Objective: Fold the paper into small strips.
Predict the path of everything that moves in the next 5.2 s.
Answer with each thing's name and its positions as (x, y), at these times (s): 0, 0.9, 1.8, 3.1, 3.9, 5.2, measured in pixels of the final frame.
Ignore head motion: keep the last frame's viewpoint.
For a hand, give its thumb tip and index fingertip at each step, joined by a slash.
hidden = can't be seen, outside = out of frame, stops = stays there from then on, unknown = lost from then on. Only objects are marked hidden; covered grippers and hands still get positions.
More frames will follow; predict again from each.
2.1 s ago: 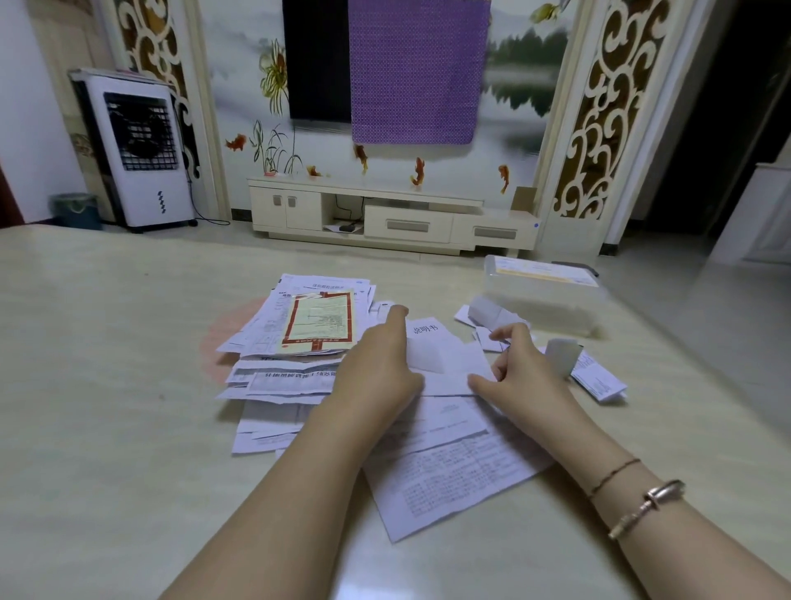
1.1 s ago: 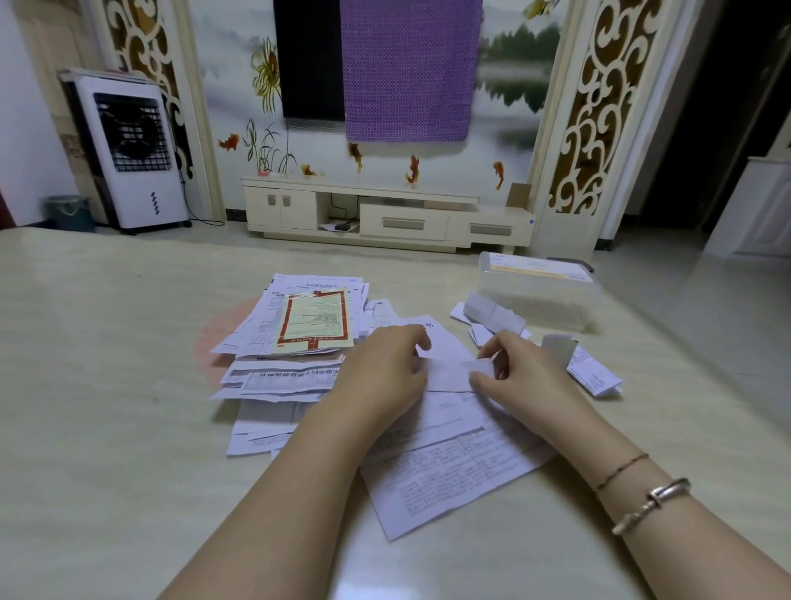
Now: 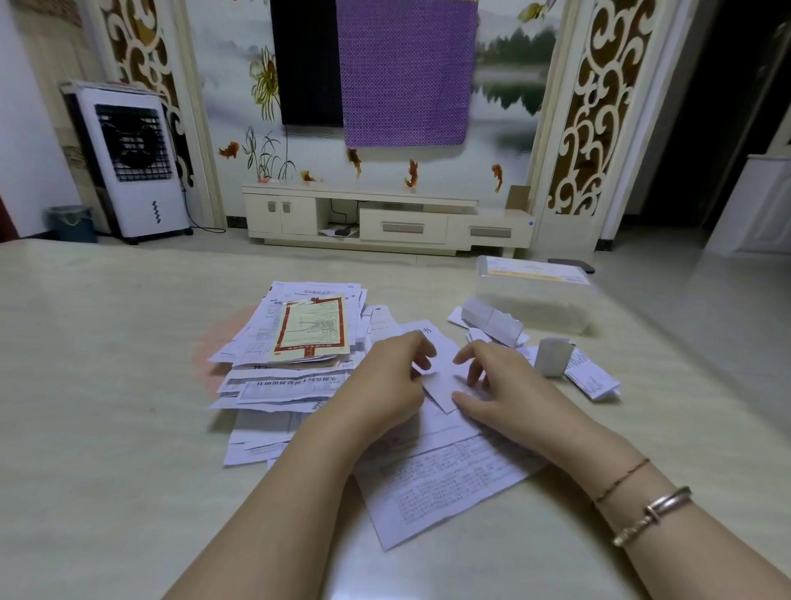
white paper slip: (440, 392) (443, 327) (423, 313) stops
red-bordered cream paper: (310, 327) (290, 325) (366, 316) (442, 399) (443, 386) (437, 395)
left hand: (419, 373)/(437, 354) (356, 327)/(350, 304) (343, 320)/(352, 332) (437, 395)/(426, 376) (416, 374)/(433, 364) (434, 398)/(433, 355)
right hand: (450, 389)/(452, 360) (458, 332)/(466, 318) (437, 322)/(412, 302) (448, 398)/(441, 371) (461, 377)/(456, 364) (438, 400)/(446, 383)

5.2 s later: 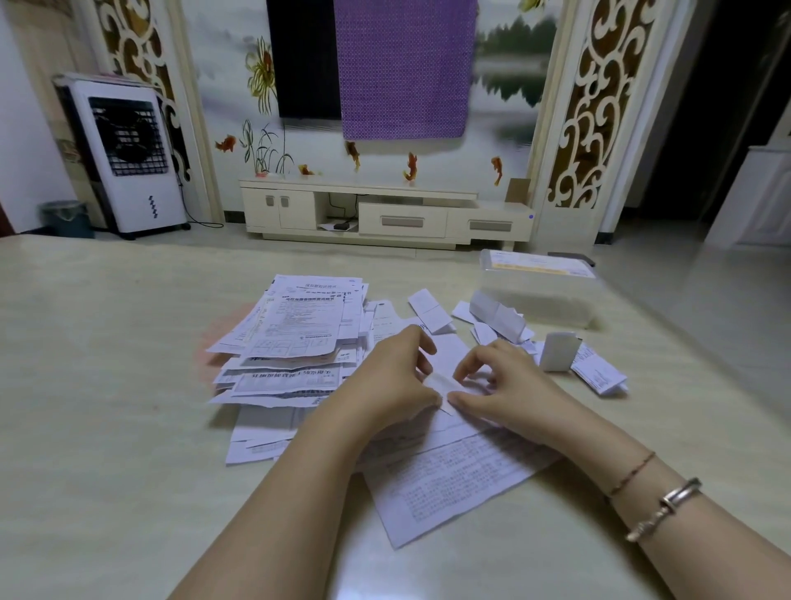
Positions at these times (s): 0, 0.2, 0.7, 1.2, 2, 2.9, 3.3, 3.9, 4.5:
red-bordered cream paper: (441, 390) (452, 385) (444, 312) stops
white printed leaflet: (299, 323) (299, 323) (311, 306) (365, 315) (444, 369) (451, 374) (446, 380) (455, 383) (441, 390)
left hand: (440, 394)/(438, 350) (428, 374)/(439, 342) (348, 343)/(317, 323) (359, 333)/(376, 336) (424, 379)/(417, 322) (426, 353)/(438, 352) (416, 372)/(431, 360) (421, 379)/(449, 382) (431, 380)/(427, 360)
right hand: (444, 396)/(452, 379) (453, 389)/(460, 374) (446, 306)/(424, 307) (449, 345)/(420, 320) (469, 372)/(478, 354) (475, 365)/(469, 366) (467, 380)/(456, 357) (483, 379)/(468, 379) (437, 393)/(443, 351)

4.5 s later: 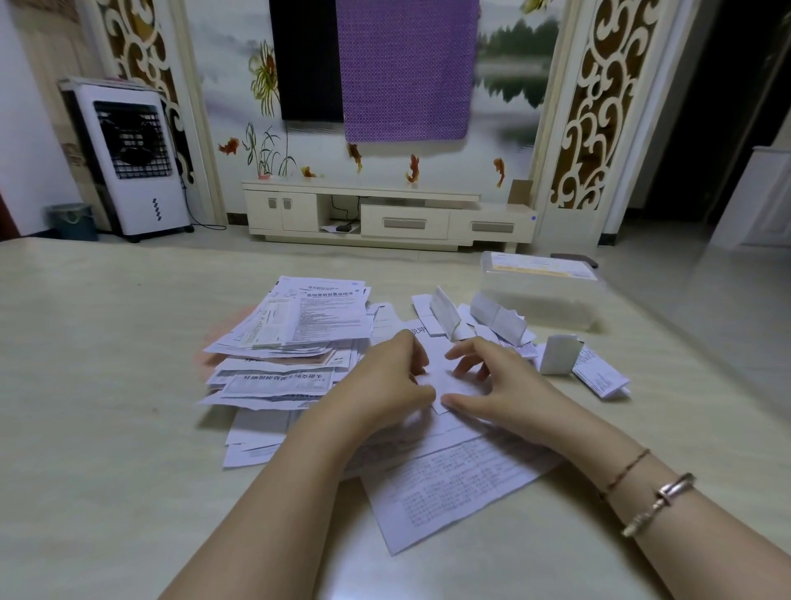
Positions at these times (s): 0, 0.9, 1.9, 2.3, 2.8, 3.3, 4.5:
white printed leaflet: (441, 393) (400, 299) (411, 306) stops
white printed leaflet: (330, 315) (324, 311) (439, 360) (435, 373) (437, 399) (438, 382) (444, 352)
left hand: (431, 383)/(427, 363) (333, 347)/(324, 337) (419, 342)/(422, 356) (415, 378)/(421, 325) (440, 397)/(424, 375) (414, 371)/(420, 344) (415, 360)/(425, 349)
right hand: (437, 396)/(443, 354) (428, 305)/(407, 304) (460, 365)/(447, 352) (462, 372)/(477, 372) (438, 405)/(444, 380) (457, 381)/(458, 356) (452, 347)/(456, 322)

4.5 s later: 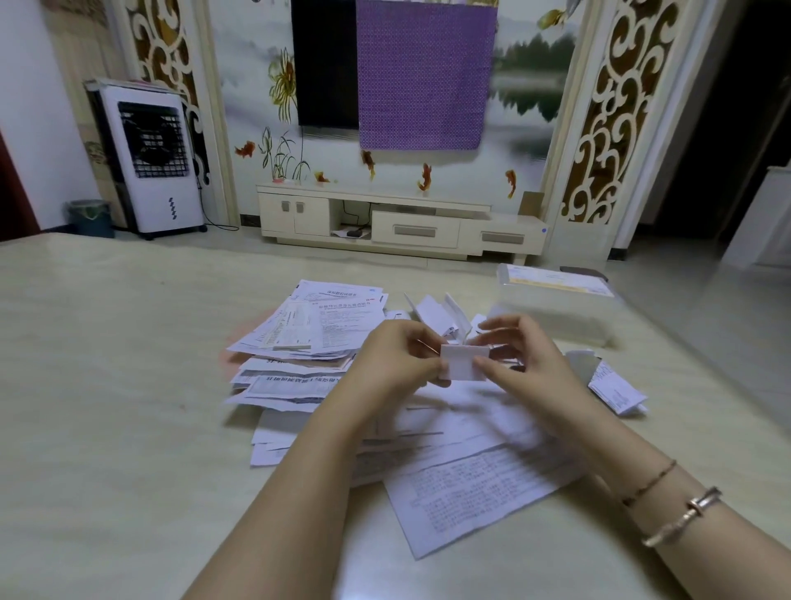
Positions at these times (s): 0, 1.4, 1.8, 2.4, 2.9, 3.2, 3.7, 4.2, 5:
white printed leaflet: (463, 362) (411, 309) stops
white printed leaflet: (346, 324) (407, 357) (424, 374) (435, 397) (434, 386) (434, 395) (441, 374) (438, 325) (426, 301)
small off-white printed slip: (294, 327) (294, 327) (294, 327) (294, 327) (294, 327) (294, 327) (294, 327) (294, 327) (304, 307)
left hand: (437, 369)/(447, 358) (387, 329)/(387, 344) (397, 383)/(405, 329) (428, 397)/(421, 384) (416, 380)/(426, 362) (425, 387)/(427, 381) (427, 376)/(429, 373) (373, 330)/(369, 307) (318, 340)/(333, 344)
right hand: (473, 358)/(479, 334) (418, 365)/(416, 364) (448, 374)/(467, 372) (454, 396)/(440, 380) (453, 381)/(450, 358) (464, 397)/(439, 383) (439, 378)/(439, 384) (458, 324)/(451, 317) (472, 338)/(440, 317)

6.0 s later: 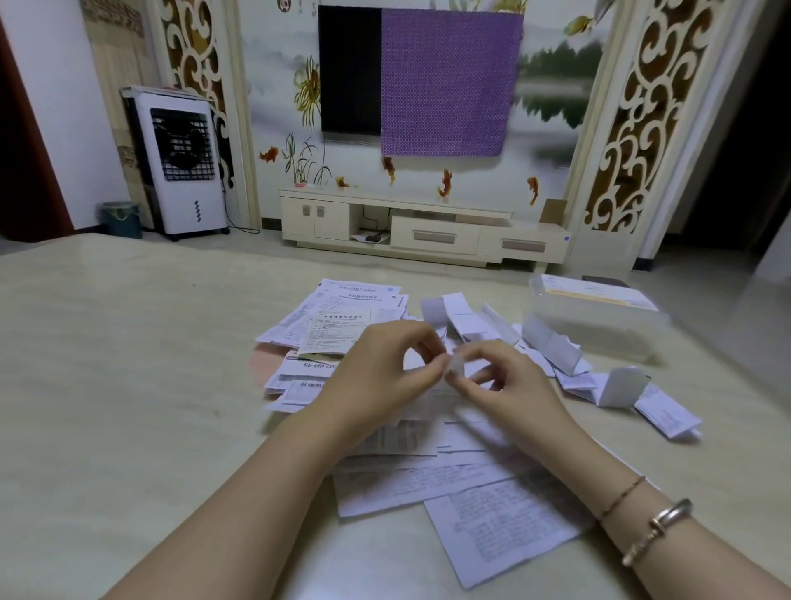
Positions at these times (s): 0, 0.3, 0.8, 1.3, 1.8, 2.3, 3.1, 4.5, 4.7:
small off-white printed slip: (452, 365) (452, 337) (457, 322) (489, 327) (494, 320) (494, 320) (494, 320) hidden hidden
cream printed slip: (335, 333) (335, 333) (335, 333) (375, 340) (455, 362) (467, 392) (462, 397) (485, 343) (486, 318)
left hand: (449, 356)/(446, 360) (438, 330)/(386, 291) (400, 318)/(384, 295) (354, 352)/(354, 346) (439, 368)/(431, 372) (454, 395)/(450, 383) (445, 385)/(453, 369) (406, 331)/(405, 311) (370, 351)/(341, 323)
right hand: (445, 374)/(446, 364) (469, 353)/(481, 373) (492, 323)/(493, 300) (507, 353)/(481, 328) (465, 373)/(468, 382) (486, 399)/(486, 360) (481, 393)/(478, 377) (498, 339)/(498, 334) (500, 306)/(496, 304)

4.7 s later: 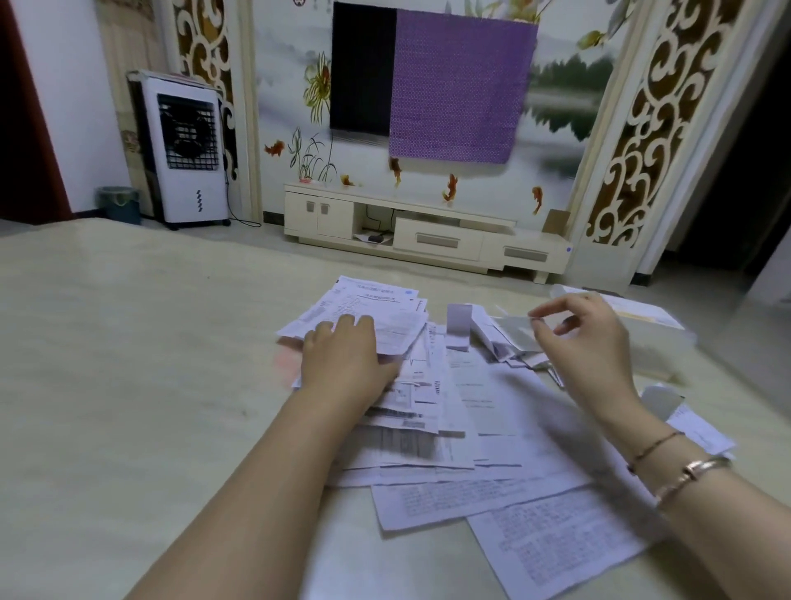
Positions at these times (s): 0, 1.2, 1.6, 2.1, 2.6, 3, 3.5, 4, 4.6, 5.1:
cream printed slip: (519, 328) (501, 319) (501, 319) (501, 319) (501, 319) (501, 319) (501, 319) (501, 319) hidden hidden
white printed leaflet: (367, 320) (503, 386) (505, 415) (511, 407) (505, 411) (512, 398) (531, 394) (529, 349) (505, 340) hidden
white leaflet with blue logo: hidden (374, 319) (374, 319) (374, 319) (374, 319) (374, 319) (374, 319) (358, 306) (405, 336) (498, 378)
left hand: (399, 356)/(368, 325) (467, 386)/(466, 329) (477, 401)/(476, 380) (478, 385)/(481, 382) (476, 398)/(477, 394) (465, 377)/(462, 365) (493, 389)/(499, 388) (402, 339)/(387, 314) (393, 346)/(391, 362) (483, 369)/(480, 360)
right hand: (536, 317)/(532, 315) (512, 392)/(527, 397) (511, 406)/(515, 370) (516, 401)/(510, 397) (504, 421)/(496, 394) (523, 396)/(510, 399) (509, 387)/(518, 371) (550, 350)/(545, 339) (525, 345)/(505, 336) (527, 385)/(543, 391)

